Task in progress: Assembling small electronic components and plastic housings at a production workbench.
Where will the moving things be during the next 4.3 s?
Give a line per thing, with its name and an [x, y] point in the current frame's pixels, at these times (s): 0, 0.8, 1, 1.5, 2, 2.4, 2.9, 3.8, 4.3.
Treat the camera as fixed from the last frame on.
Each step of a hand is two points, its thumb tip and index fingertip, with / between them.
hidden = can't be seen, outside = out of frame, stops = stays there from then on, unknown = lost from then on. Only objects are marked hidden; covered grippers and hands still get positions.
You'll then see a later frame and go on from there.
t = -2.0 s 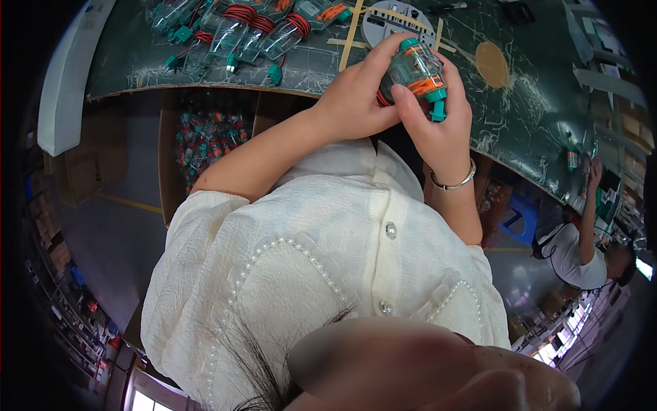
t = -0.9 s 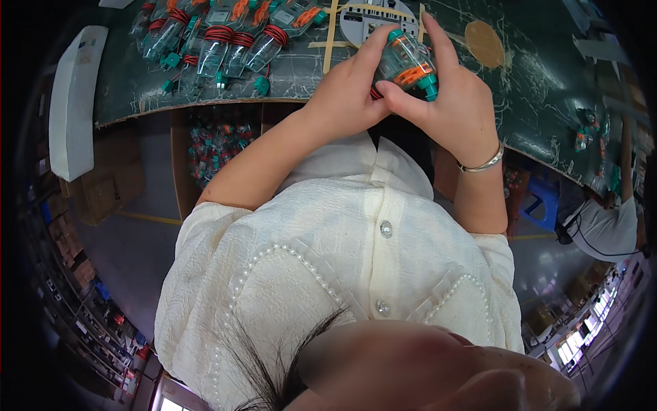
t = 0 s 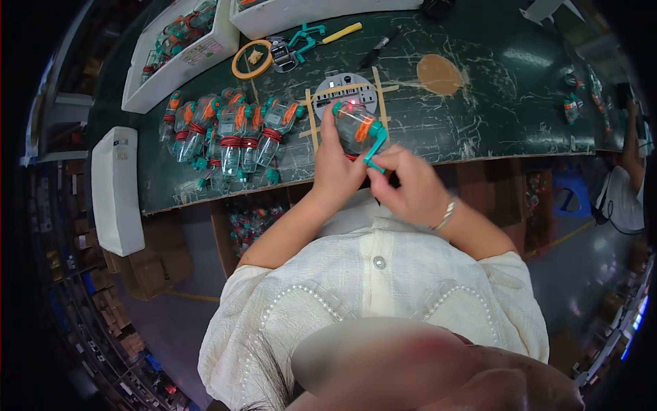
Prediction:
clear hand-crank generator with red wire: [354, 128] [338, 119] [339, 123] [333, 117] [359, 144] [246, 153] [163, 168] [173, 178] [173, 178]
teal crank handle: [374, 154] [373, 113] [363, 134] [333, 108] [408, 157] [407, 208] [518, 125] [471, 148] [424, 171]
clear hand-crank generator with red wire: [572, 108] [572, 108] [572, 108] [572, 108] [572, 108] [572, 108] [572, 108] [571, 105] [400, 186]
left hand: [369, 146]/[334, 99] [360, 139]/[319, 101] [356, 139]/[315, 101] [357, 132]/[316, 94] [356, 166]/[335, 111] [272, 144]/[223, 132] [174, 169]/[154, 168] [330, 149]/[331, 133] [369, 166]/[365, 140]
right hand: [372, 178]/[376, 166] [388, 119]/[398, 108] [367, 153]/[373, 136] [372, 119]/[370, 100] [401, 135]/[377, 157] [393, 180]/[386, 203] [501, 112]/[501, 107] [559, 102]/[566, 119] [402, 210]/[395, 166]

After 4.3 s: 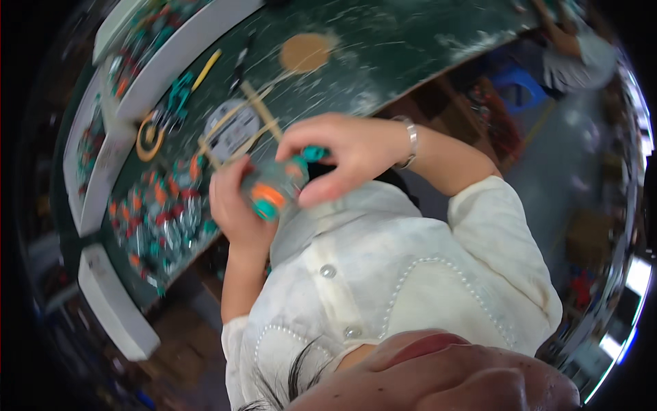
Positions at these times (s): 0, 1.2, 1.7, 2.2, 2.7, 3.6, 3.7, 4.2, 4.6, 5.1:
teal crank handle: [314, 154] [264, 117] [270, 124] [283, 107] [249, 141] [235, 129] [242, 130] [237, 128] [237, 123] [252, 154]
clear hand-crank generator with red wire: [275, 189] [182, 194] [195, 185] [198, 182] [208, 180] [202, 177] [205, 177] [210, 174] stops
left hand: [270, 177]/[248, 158] [215, 164]/[199, 156] [230, 163]/[210, 154] [239, 163]/[188, 150] [251, 169]/[199, 149] [240, 167]/[196, 145] [241, 171]/[198, 146] [248, 169]/[197, 150] stops
right hand: [310, 203]/[287, 165] [250, 136]/[242, 125] [255, 133]/[241, 124] [275, 90]/[262, 95] [246, 151]/[230, 134] [257, 133]/[240, 121] [262, 134]/[255, 121] [247, 123]/[248, 110] [247, 123]/[247, 108] [267, 170]/[267, 156]

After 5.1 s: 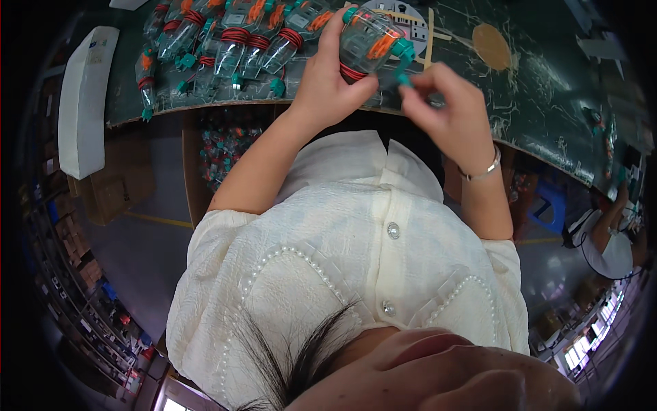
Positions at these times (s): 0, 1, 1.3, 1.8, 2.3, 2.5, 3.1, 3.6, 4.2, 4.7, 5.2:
teal crank handle: [403, 70] [397, 81] [438, 49] [439, 49] [431, 34] [421, 34] [425, 74] [483, 90] [473, 91] stops
clear hand-crank generator with red wire: [368, 45] [371, 48] [376, 47] [375, 46] [373, 45] [374, 45] [392, 58] [386, 54] [359, 24] outside [123, 72]
left hand: [369, 72]/[344, 10] [372, 82]/[343, 10] [378, 81]/[358, 15] [380, 83]/[357, 12] [378, 77]/[349, 13] [380, 78]/[350, 12] [383, 90]/[376, 32] [379, 85]/[354, 25] [362, 68]/[330, 11] outside [153, 66]/[138, 67]
right hand: [402, 96]/[416, 86] [402, 113]/[414, 102] [452, 64]/[460, 54] [432, 77]/[448, 54] [394, 83]/[409, 40] [391, 78]/[404, 37] [392, 66]/[411, 29] [463, 72]/[477, 60] [463, 76]/[464, 67] stops

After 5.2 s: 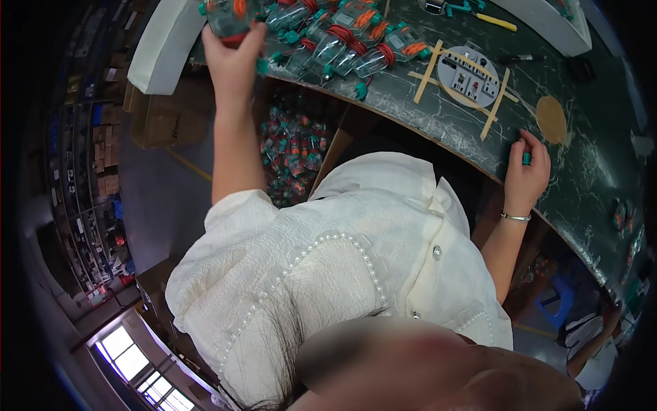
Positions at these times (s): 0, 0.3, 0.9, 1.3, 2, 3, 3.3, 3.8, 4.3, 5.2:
teal crank handle: [527, 158] [532, 157] [539, 151] [538, 157] [530, 157] [527, 161] stops
clear hand-crank generator with red wire: [231, 17] [235, 109] [247, 180] hidden hidden hidden hidden hidden hidden hidden
pair of clear generators with red wire: [343, 43] [343, 43] [343, 43] [343, 43] [354, 31] hidden hidden hidden hidden hidden
pair of clear generators with red wire: [306, 46] [306, 46] [306, 46] [306, 46] [306, 46] [306, 46] [311, 29] [322, 43] [260, 115] hidden
pair of clear generators with red wire: [387, 53] [387, 53] [387, 53] [387, 53] [387, 53] [387, 53] [387, 53] [387, 53] [387, 53] [356, 28]
left hand: [260, 25]/[245, 20] [255, 38]/[236, 31] [248, 172]/[249, 173] [220, 113]/[204, 113] [387, 64]/[375, 37] [261, 146]/[246, 143] [320, 43]/[306, 3] [322, 70]/[298, 29] [279, 129]/[247, 112] [368, 46]/[336, 21]

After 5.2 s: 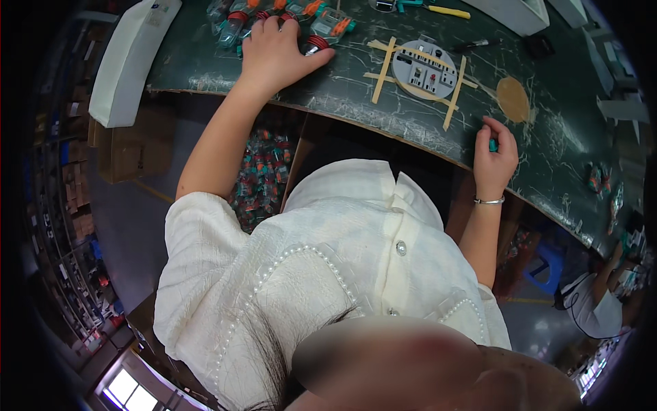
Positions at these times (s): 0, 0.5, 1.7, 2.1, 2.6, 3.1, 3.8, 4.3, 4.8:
pair of clear generators with red wire: [313, 36] [218, 92] hidden hidden hidden hidden hidden hidden hidden
clear hand-crank generator with red wire: [261, 22] [261, 22] [243, 20] [241, 18] [216, 61] [200, 97] hidden hidden hidden
left hand: [326, 52]/[293, 30] [254, 110]/[228, 97] [274, 33]/[255, 15] [277, 22]/[258, 6] [272, 17]/[256, 7] [221, 109]/[206, 108] [197, 119]/[191, 122] [348, 17]/outside [399, 13]/outside

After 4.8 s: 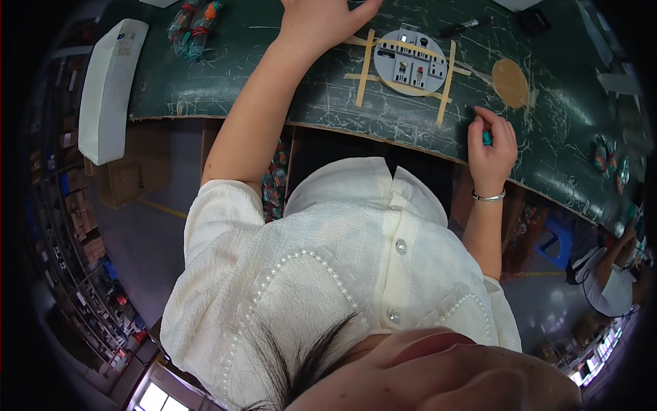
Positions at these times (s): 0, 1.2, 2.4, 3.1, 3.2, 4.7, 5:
teal crank handle: [487, 138] [577, 141] [575, 131] [527, 141] [525, 142] [424, 191] [445, 169]
clear hand-crank generator with red wire: [600, 154] [600, 154] [547, 139] [504, 120] [503, 119] [357, 130] [361, 107]
clear hand-crank generator with red wire: [611, 157] [611, 157] [585, 139] [553, 112] stops
left hand: [370, 1]/outside [394, 105]/[407, 71] [393, 105]/[398, 83] [396, 101]/[399, 80] [397, 102]/[400, 80] [349, 90]/[391, 70] [359, 85]/[388, 70]
right hand: [478, 119]/[478, 111] [571, 126]/[588, 124] [571, 123]/[575, 120] [516, 141]/[529, 120] [513, 143]/[528, 122] [399, 190]/[391, 177] [405, 169]/[391, 165]

